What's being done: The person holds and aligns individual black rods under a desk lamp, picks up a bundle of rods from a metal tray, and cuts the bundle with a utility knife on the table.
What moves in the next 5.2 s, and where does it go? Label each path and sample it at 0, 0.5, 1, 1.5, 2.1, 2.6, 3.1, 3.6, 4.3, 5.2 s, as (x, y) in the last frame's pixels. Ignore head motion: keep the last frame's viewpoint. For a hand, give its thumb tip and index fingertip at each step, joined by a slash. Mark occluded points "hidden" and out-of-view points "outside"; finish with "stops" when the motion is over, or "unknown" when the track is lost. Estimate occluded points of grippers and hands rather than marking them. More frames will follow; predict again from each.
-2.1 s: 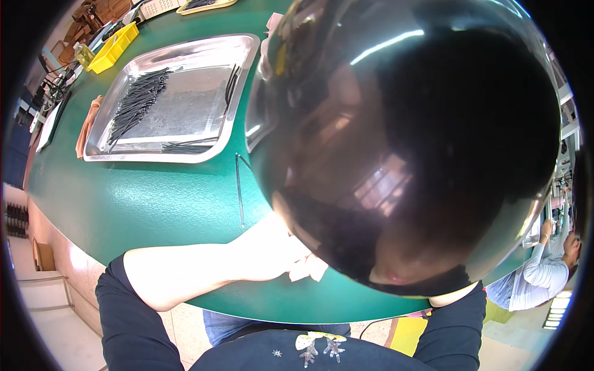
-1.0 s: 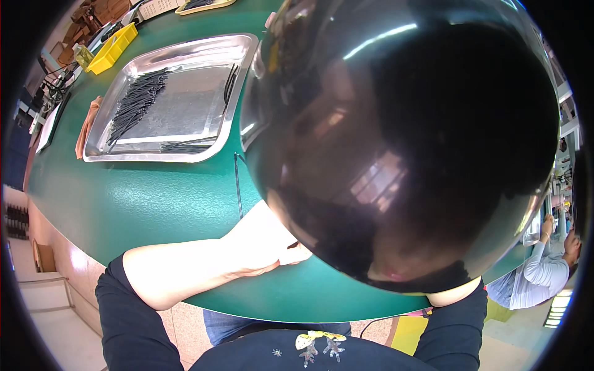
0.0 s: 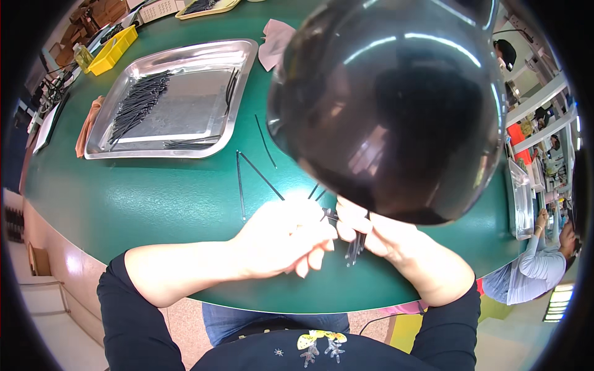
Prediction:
bundle of black rods: (356, 243) (391, 286) (332, 298) (343, 299) (359, 301) (347, 300) (346, 312) (349, 312) (349, 314) (351, 305)
left hand: (332, 233)/(326, 251) (338, 229)/(340, 235) (341, 322)/(384, 224) (361, 326)/(391, 305) (363, 309)/(407, 234) (354, 319)/(388, 288) (341, 354)/(415, 268) (342, 364)/(410, 262) outside/(407, 265) (302, 294)/(375, 196)
right hand: (371, 192)/(341, 151) (372, 201)/(358, 221) (316, 289)/(307, 260) (333, 303)/(305, 280) (320, 298)/(301, 267) (318, 295)/(302, 278) (330, 286)/(311, 276) (339, 306)/(323, 298) (330, 301)/(318, 288) (335, 280)/(326, 269)

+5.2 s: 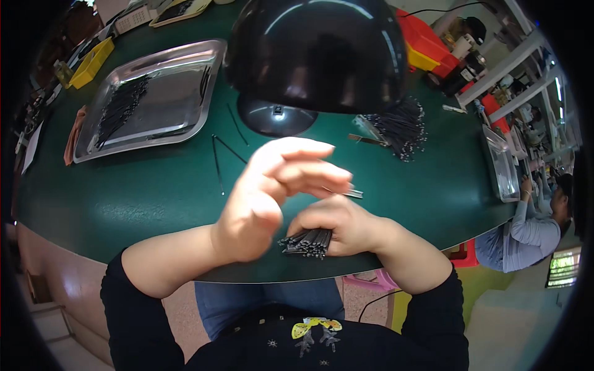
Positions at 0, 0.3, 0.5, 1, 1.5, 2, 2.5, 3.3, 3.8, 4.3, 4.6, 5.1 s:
bundle of black rods: (309, 243) (386, 122) (397, 98) (410, 111) stops
bundle of black rods: (122, 106) (122, 106) (122, 106) (122, 106) (122, 106) (131, 101) (141, 98) (103, 101) (282, 237) (279, 235) (277, 234) (275, 232)
metal nail clipper: (368, 138) (368, 138) (368, 138) (355, 139) (333, 162) hidden hidden hidden hidden (351, 169) (351, 169) (323, 154)
left hand: (249, 217)/(323, 147) (247, 131)/(272, 130) (257, 135)/(276, 134) (262, 126)/(267, 123) (145, 129)/(142, 108) (114, 131)/(123, 99) (121, 120)/(138, 86) (112, 96)/(113, 91) (292, 249)/(294, 233) (292, 248)/(305, 229) (287, 247)/(299, 226) (293, 237)/(291, 228)
right hand: (309, 245)/(298, 233) (378, 141)/(384, 130) (391, 114)/(406, 91) (367, 143)/(364, 133) (348, 167)/(342, 155) (330, 162)/(322, 154) (319, 159)/(313, 152) (314, 164)/(312, 158) (318, 265)/(288, 177) (274, 185)/(293, 177) (282, 272)/(242, 246) (327, 138)/(313, 137)

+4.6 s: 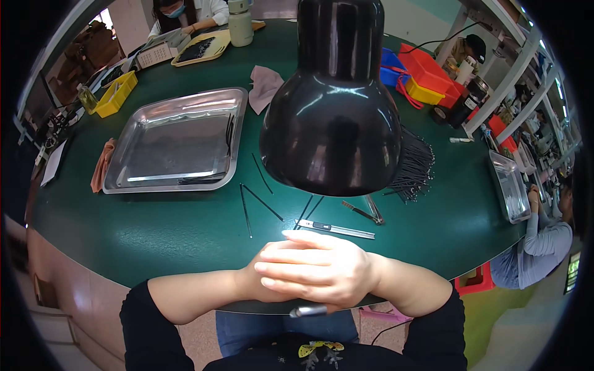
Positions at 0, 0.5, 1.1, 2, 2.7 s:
bundle of black rods: (299, 271) (298, 270) (278, 242) (279, 232) (276, 232)
metal nail clipper: (367, 212) (339, 199) hidden hidden hidden
left hand: (308, 282)/(319, 265) (314, 274)/(312, 266) (305, 239)/(306, 237) (310, 240)/(307, 242) (307, 235)/(305, 242)
right hand: (304, 304)/(271, 282) (342, 187)/(330, 186) (328, 220)/(319, 218) (327, 230)/(330, 168) (319, 242)/(336, 174)

